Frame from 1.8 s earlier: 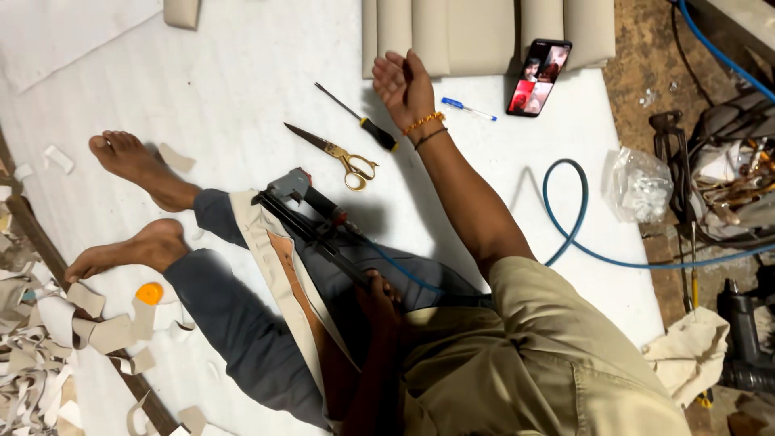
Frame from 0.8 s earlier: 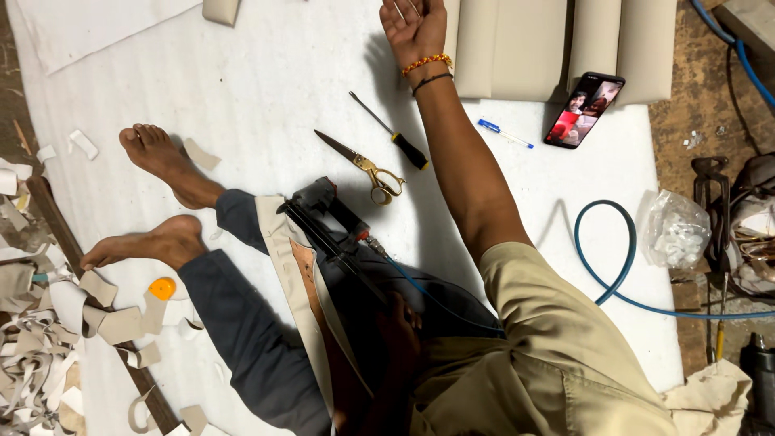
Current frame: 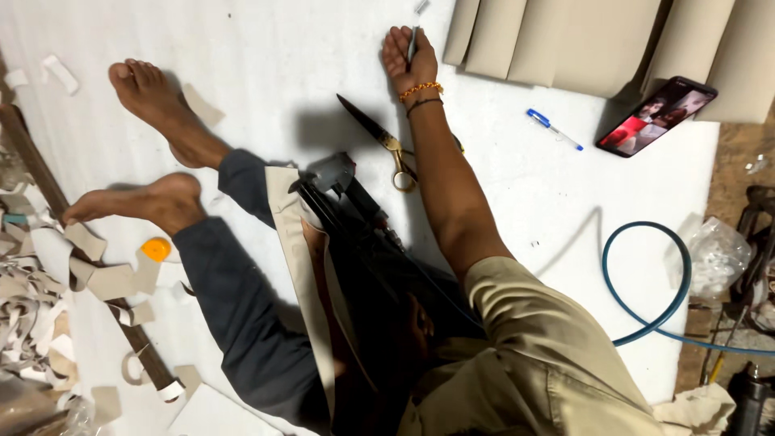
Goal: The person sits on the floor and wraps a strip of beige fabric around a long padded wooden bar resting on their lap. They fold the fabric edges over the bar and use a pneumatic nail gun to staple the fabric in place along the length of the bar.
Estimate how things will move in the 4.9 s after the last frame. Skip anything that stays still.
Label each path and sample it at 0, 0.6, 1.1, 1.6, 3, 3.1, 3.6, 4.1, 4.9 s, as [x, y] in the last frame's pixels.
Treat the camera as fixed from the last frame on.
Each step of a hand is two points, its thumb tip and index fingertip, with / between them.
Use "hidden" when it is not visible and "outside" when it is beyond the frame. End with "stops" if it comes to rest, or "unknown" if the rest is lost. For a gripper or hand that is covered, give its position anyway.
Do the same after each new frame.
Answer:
pneumatic staple gun: [349, 206] [370, 220] [371, 222] [340, 220] [459, 229] [474, 237] [462, 263] [467, 296] [467, 296]
wooden bar wrapped in beige fabric: [315, 279] [315, 279] [315, 279] [315, 279] [315, 279] [342, 329] [349, 346] [356, 323] [351, 330]
strip of staples: [412, 46] [433, 135] [368, 196] hidden hidden hidden hidden hidden hidden
left hand: [411, 299]/[414, 311] [435, 295]/[428, 292] [442, 288]/[434, 287] [412, 264]/[410, 253] [288, 300]/[299, 289] [304, 286]/[319, 279] [353, 324]/[325, 288] [374, 312]/[327, 277] [362, 312]/[322, 280]
right hand: [420, 13]/[399, 12] [431, 129]/[432, 114] [357, 206]/[346, 186] [391, 165]/[392, 179] [484, 227]/[498, 214] [494, 229]/[506, 220] [462, 247]/[463, 238] [348, 240]/[347, 256] [332, 248]/[348, 251]

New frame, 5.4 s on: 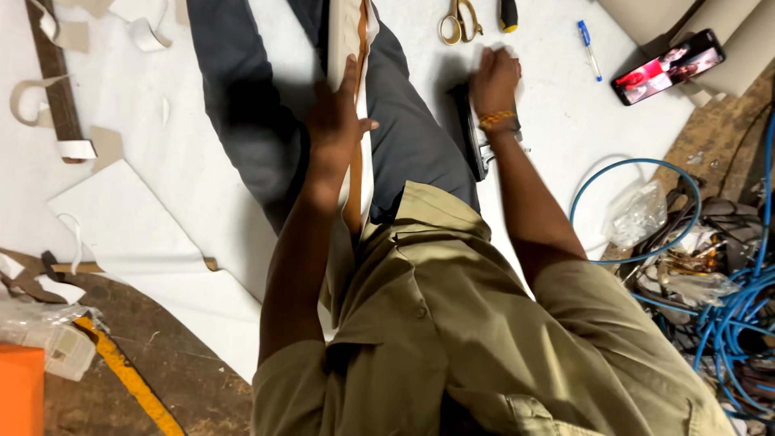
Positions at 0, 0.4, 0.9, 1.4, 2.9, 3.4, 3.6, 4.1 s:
pneumatic staple gun: [482, 131] [489, 104] [392, 47] [391, 70] [505, 121] [495, 124] stops
wooden bar wrapped in beige fabric: [351, 127] [350, 125] [351, 128] [356, 140] [358, 161] [361, 147] [357, 152] [337, 143]
left hand: [373, 126]/[350, 55] [371, 123]/[348, 55] [370, 125]/[350, 59] [370, 124]/[358, 75] [351, 180]/[328, 128] [374, 163]/[339, 103] [368, 161]/[330, 103] [353, 164]/[315, 112]
right hand: [473, 52]/[481, 49] [488, 105]/[511, 98] [410, 74]/[411, 53] [414, 90]/[406, 68] [453, 131]/[456, 122] [364, 79]/[359, 106] [359, 82]/[356, 104] [328, 84]/[332, 101]

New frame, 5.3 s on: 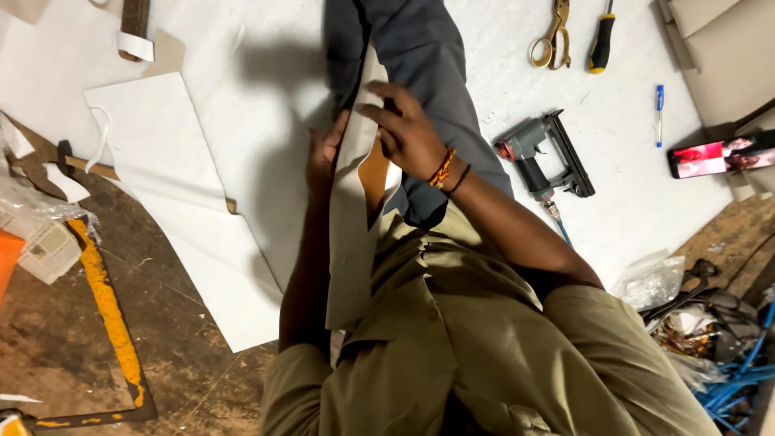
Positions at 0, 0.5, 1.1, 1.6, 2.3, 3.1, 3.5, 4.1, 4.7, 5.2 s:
pneumatic staple gun: [542, 155] [542, 155] [542, 155] [542, 155] [545, 154] [433, 99] [447, 104] [439, 103] [523, 159] [534, 147]
wooden bar wrapped in beige fabric: [361, 188] [359, 160] [351, 144] [353, 155] [370, 172] [370, 175] [369, 176] [368, 173] [355, 146] [355, 172]
left hand: [313, 129]/[349, 111] [326, 127]/[356, 99] [341, 113]/[352, 80] [365, 127]/[373, 88] [377, 132]/[390, 108] [373, 140]/[390, 114] [371, 146]/[387, 132] [374, 142]/[384, 134] [360, 195]/[357, 152] [319, 273]/[306, 205]
right hand: [387, 124]/[368, 107] [375, 123]/[360, 112] [393, 129]/[366, 108] [384, 142]/[368, 125] [529, 182]/[549, 172] [445, 124]/[441, 119] [459, 137]/[451, 125] [454, 137]/[450, 121] [498, 184]/[514, 161] [429, 114]/[398, 77]

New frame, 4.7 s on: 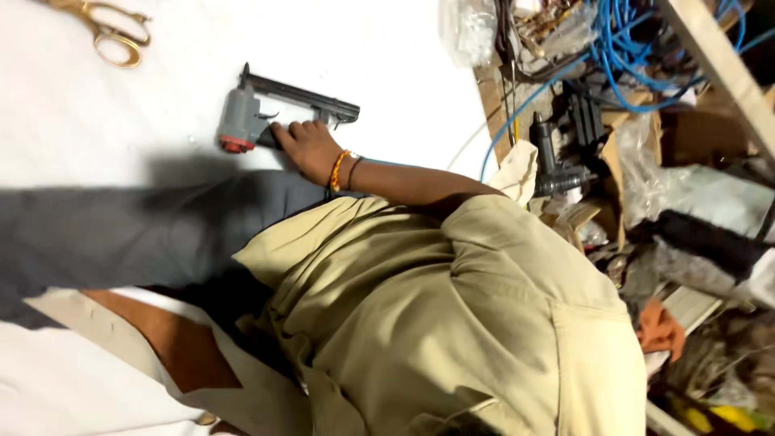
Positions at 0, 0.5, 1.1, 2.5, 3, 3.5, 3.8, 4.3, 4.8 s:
pneumatic staple gun: [276, 115] [266, 102] stops
wooden bar wrapped in beige fabric: [163, 345] [180, 380] outside outside outside outside outside outside outside
left hand: [223, 351]/[173, 340] outside outside outside outside outside outside outside outside
right hand: [297, 149]/[276, 123] [148, 261]/[74, 308] [66, 323]/[26, 290] outside outside outside outside outside outside

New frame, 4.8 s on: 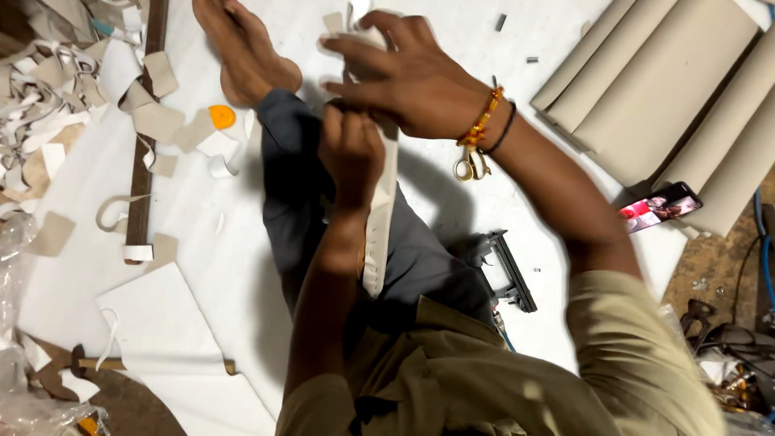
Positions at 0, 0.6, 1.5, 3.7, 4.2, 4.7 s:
pneumatic staple gun: [496, 271] [496, 271] [496, 271] [357, 167] [481, 198] [478, 231]
wooden bar wrapped in beige fabric: [381, 163] [367, 161] [353, 150] hidden hidden [318, 173]
left hand: [361, 108]/[359, 111] [374, 127]/[350, 106] [327, 103]/[336, 120] unknown
right hand: [377, 110]/[351, 87] [352, 103]/[357, 91] [346, 154]/[369, 93] [412, 178]/[398, 137] [494, 236]/[509, 201] [465, 243]/[470, 235]

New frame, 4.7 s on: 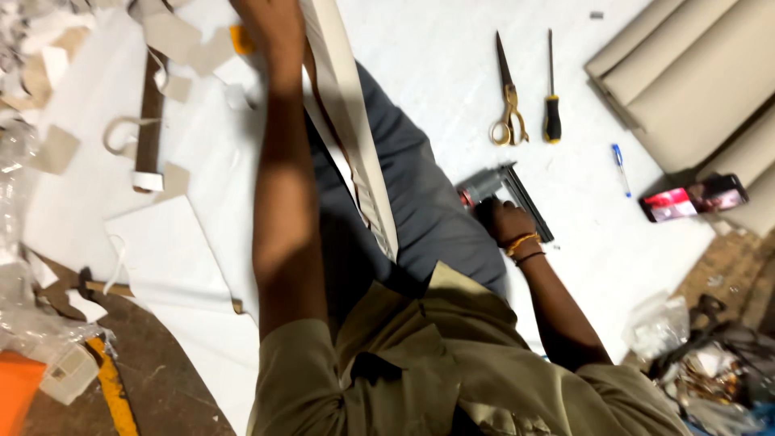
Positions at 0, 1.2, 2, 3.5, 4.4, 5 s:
wooden bar wrapped in beige fabric: [345, 115] [341, 86] [321, 53] [297, 66] [320, 69] [314, 62]
left hand: outside [281, 39]/[354, 11] [369, 99]/[268, 44] [340, 80]/[235, 11] [354, 65]/outside [271, 35]/outside
right hand: [485, 210]/[491, 202] [371, 145]/[365, 89] [322, 1]/[321, 30] outside/[279, 15] outside outside

